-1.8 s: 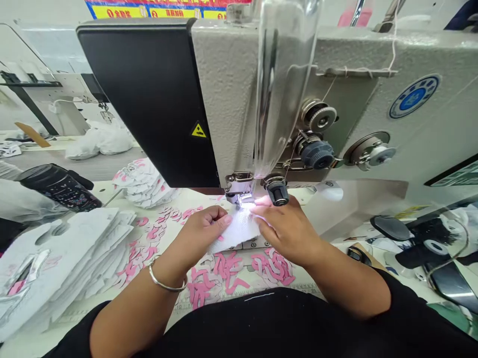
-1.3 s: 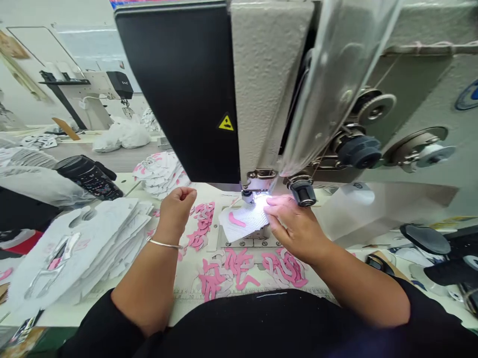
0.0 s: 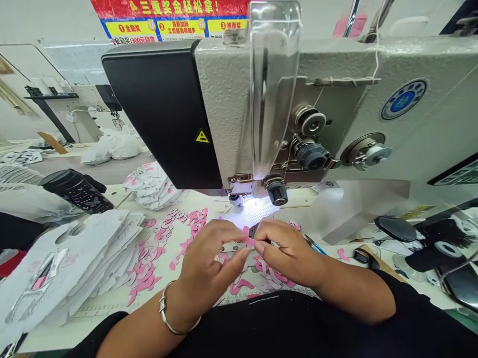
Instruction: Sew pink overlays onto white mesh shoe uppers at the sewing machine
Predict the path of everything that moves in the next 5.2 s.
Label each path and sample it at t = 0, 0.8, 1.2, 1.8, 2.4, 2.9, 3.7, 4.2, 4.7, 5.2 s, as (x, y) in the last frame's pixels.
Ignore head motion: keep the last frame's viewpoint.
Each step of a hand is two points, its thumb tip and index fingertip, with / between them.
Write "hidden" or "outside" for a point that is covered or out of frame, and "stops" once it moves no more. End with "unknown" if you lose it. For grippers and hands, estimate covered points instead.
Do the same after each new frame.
white mesh shoe upper: (250, 215) (239, 228) (237, 230) (234, 232) (235, 232) (240, 230) (245, 231) (246, 230) (243, 227) (241, 226)
curved pink overlay: (249, 239) (243, 219) (241, 222) (241, 221) (242, 220) (245, 215) (247, 213) (247, 212) stops
left hand: (245, 247)/(245, 238) (240, 214)/(233, 216) (239, 216)/(233, 218) (239, 214)/(236, 217) (241, 213)/(233, 212) (245, 210)/(242, 208) (248, 212)/(244, 212) (247, 211)/(242, 216) (243, 222)/(242, 225) (240, 223)/(239, 222)
right hand: (255, 242)/(259, 254) (254, 232)/(249, 223) (255, 234)/(249, 225) (253, 235)/(245, 225) (255, 233)/(246, 224) (262, 221)/(250, 219) (262, 217)/(252, 217) (263, 215)/(254, 216) (263, 216)/(250, 213) (263, 217)/(250, 213)

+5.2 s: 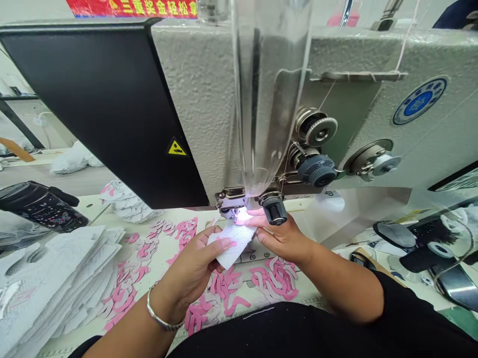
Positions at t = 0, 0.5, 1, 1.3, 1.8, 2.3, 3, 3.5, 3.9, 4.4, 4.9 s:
white mesh shoe upper: (234, 242) (229, 236) (227, 228) (227, 224) (236, 227) (238, 228) (235, 220) (245, 259) (232, 252) (233, 261) (234, 265)
curved pink overlay: (240, 221) (240, 218) (239, 217) (240, 216) (239, 216) (240, 216) (243, 237) (246, 254) (230, 247) (230, 264) (232, 267)
left hand: (232, 238)/(232, 236) (225, 232)/(225, 229) (217, 216)/(216, 219) (212, 211)/(213, 218) (224, 221)/(219, 230) (224, 219)/(218, 227) (216, 212)/(214, 223) (242, 300)/(251, 291) (208, 247)/(214, 248) (215, 268)/(206, 276) (140, 280)/(140, 279)
right hand: (258, 230)/(243, 225) (257, 230)/(243, 227) (251, 241)/(240, 227) (253, 249)/(237, 227) (250, 247)/(236, 225) (244, 249)/(236, 230) (249, 240)/(240, 229) (255, 227)/(251, 220) (256, 234)/(243, 228) (256, 241)/(245, 238) (253, 241)/(245, 239)

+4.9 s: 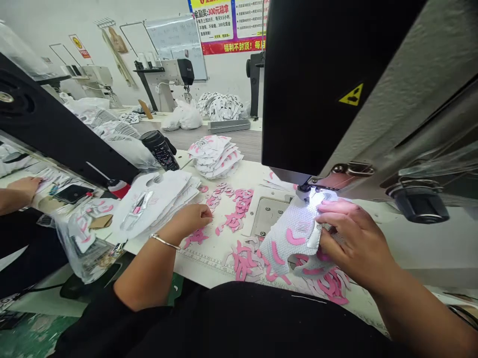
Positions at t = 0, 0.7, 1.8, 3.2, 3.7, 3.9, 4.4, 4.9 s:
white mesh shoe upper: (297, 239) (295, 238) (332, 218) (301, 239) (299, 239) (298, 238) (301, 232) (300, 232)
curved pink overlay: hidden (208, 211) (316, 238) (309, 211) (308, 211) (310, 211) (312, 207) (310, 206)
left hand: (209, 218)/(209, 217) (210, 214)/(208, 215) (309, 248)/(317, 237) (308, 206)/(300, 208) (315, 205)/(302, 195) (316, 206)/(306, 196) (321, 204)/(312, 203) (314, 204)/(303, 200)
right hand: (323, 226)/(317, 220) (324, 226)/(317, 220) (331, 250)/(330, 260) (323, 224)/(311, 215) (325, 224)/(313, 216) (326, 224)/(314, 216) (325, 220)/(313, 211) (324, 220)/(313, 211)

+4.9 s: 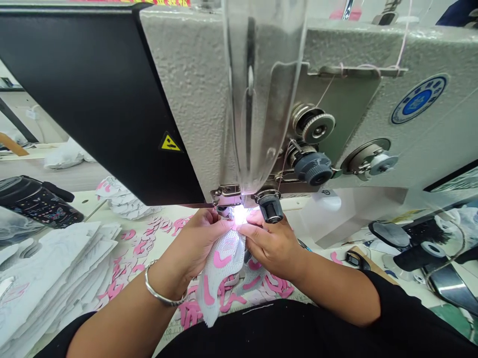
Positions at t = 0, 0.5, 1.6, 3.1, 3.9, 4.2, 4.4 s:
curved pink overlay: (221, 262) (221, 260) (219, 249) hidden hidden hidden hidden
left hand: (235, 222)/(228, 220) (236, 223)/(228, 218) (221, 238)/(222, 222) (217, 230)/(223, 222) (215, 225)/(220, 217) (219, 237)/(224, 228) (222, 240)/(222, 235)
right hand: (249, 233)/(238, 228) (248, 232)/(237, 226) (243, 229)/(237, 221) (239, 240)/(237, 220) (240, 242)/(238, 224) (242, 239)/(239, 223) (242, 237)/(238, 221)

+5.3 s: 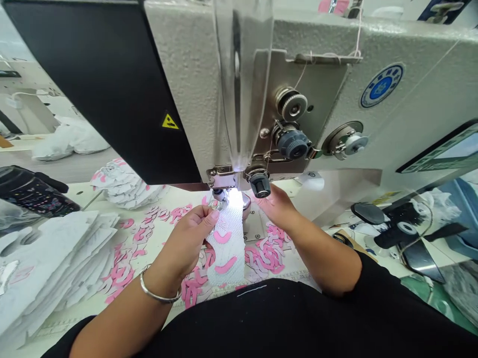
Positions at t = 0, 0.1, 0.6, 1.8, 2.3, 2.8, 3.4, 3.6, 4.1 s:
white mesh shoe upper: (227, 237) (228, 237) (231, 237) (228, 222) (228, 243) (222, 245) (224, 243) stops
curved pink overlay: hidden hidden hidden (230, 237) (227, 212) (230, 219) (231, 219) (231, 218) (231, 215)
left hand: (218, 212)/(215, 221) (218, 214)/(214, 222) (219, 219)/(215, 227) (223, 248)/(233, 244) (221, 216)/(217, 215) (227, 224)/(226, 223) (230, 217)/(226, 223) (230, 217)/(226, 223) (229, 214)/(225, 218)
right hand: (254, 194)/(251, 192) (264, 196)/(262, 197) (267, 214)/(270, 211) (236, 236)/(239, 237) (235, 211)/(237, 214) (238, 214)/(244, 221) (238, 216)/(242, 220) (238, 215)/(242, 219) (248, 218)/(237, 214)

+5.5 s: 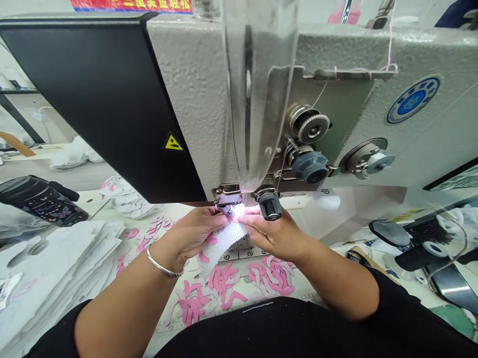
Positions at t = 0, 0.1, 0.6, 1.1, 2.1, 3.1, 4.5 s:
white mesh shoe upper: (223, 240) (223, 239) (223, 238) (229, 227) (241, 222) (245, 220) (242, 225)
left hand: (234, 221)/(230, 224) (234, 221)/(231, 223) (233, 219)/(229, 222) (224, 221)/(221, 212) (230, 233)/(236, 223) (234, 229)/(235, 227) (226, 234)/(236, 222)
right hand: (248, 228)/(240, 225) (248, 228)/(241, 225) (248, 227)/(243, 227) (247, 226)/(239, 225) (252, 233)/(245, 222) (259, 226)/(245, 219) (250, 235)/(241, 228)

